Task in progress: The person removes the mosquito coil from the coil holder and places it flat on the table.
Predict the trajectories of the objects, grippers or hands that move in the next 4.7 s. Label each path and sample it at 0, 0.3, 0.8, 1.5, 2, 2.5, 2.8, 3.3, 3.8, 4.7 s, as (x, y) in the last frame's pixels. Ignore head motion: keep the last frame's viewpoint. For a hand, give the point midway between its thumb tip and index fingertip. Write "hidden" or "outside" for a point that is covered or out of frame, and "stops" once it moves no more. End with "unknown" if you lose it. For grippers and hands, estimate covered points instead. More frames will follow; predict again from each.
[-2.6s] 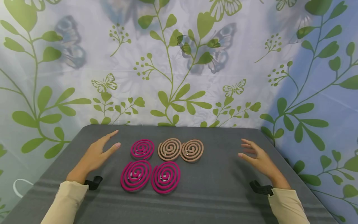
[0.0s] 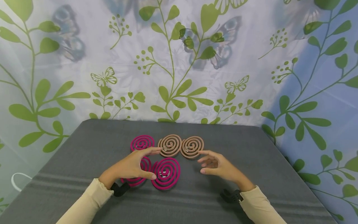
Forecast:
pink spiral mosquito coil: (166, 173) (166, 173) (166, 173) (166, 173) (165, 172) (165, 172) (165, 171) (167, 169) (170, 165) (177, 160)
left hand: (161, 163) (161, 165) (162, 169) (160, 172) (158, 173) (157, 173) (158, 173) (160, 169) (162, 163) (168, 158)
right hand: (202, 161) (197, 162) (188, 165) (179, 169) (178, 171) (178, 171) (179, 170) (181, 167) (184, 162) (192, 157)

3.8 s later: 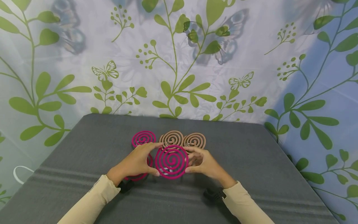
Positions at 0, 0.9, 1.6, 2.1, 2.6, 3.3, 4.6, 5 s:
pink spiral mosquito coil: (172, 162) (179, 157) (191, 152) (200, 149) (212, 147) (222, 146) (226, 148) (226, 148)
left hand: (164, 160) (170, 155) (181, 150) (191, 146) (202, 145) (215, 145) (220, 147) (220, 149)
right hand: (186, 159) (194, 155) (205, 152) (215, 148) (226, 146) (234, 146) (240, 150) (241, 151)

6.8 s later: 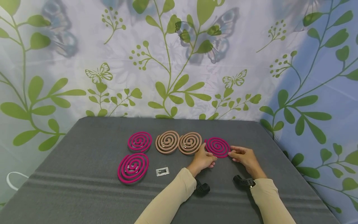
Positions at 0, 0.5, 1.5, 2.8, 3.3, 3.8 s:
left hand: (214, 150) (221, 150) (220, 144) (202, 139) (184, 146) (163, 151)
right hand: (233, 150) (233, 146) (231, 142) (214, 141) (204, 145) (194, 150)

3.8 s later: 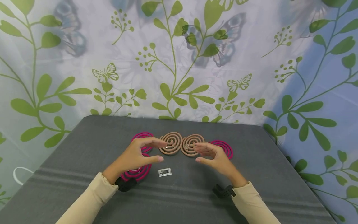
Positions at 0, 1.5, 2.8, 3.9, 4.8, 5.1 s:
pink spiral mosquito coil: (136, 167) (136, 167) (136, 167) (135, 166) (140, 155) (143, 152)
left hand: (167, 152) (129, 153) (128, 164) (127, 163) (128, 151) (133, 149)
right hand: (198, 152) (169, 157) (151, 164) (149, 166) (154, 155) (159, 152)

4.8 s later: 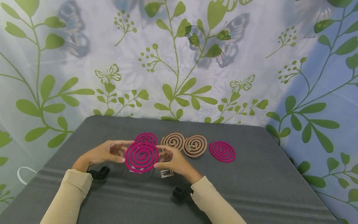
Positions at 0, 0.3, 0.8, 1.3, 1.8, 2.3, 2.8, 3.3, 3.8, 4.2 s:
pink spiral mosquito coil: (142, 156) (146, 153) (153, 153) (161, 153) (170, 156) (179, 157) (188, 157) (197, 158) (208, 156) (215, 155)
left hand: (131, 152) (135, 150) (142, 150) (153, 150) (162, 153) (171, 155) (180, 155) (189, 155) (200, 153) (207, 153)
right hand: (157, 156) (161, 153) (168, 151) (176, 152) (185, 156) (193, 157) (202, 158) (211, 158) (221, 156) (227, 155)

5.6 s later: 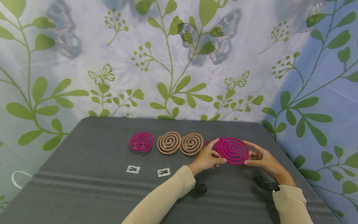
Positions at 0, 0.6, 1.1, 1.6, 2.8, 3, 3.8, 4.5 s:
pink spiral mosquito coil: (233, 151) (239, 151) (242, 151) (243, 150) stops
left hand: (226, 149) (232, 150) (234, 149) (235, 149) (236, 149) (236, 149) (241, 148) (245, 146)
right hand: (245, 152) (252, 155) (254, 154) (255, 153) (259, 152) (259, 153) (257, 150) (253, 141)

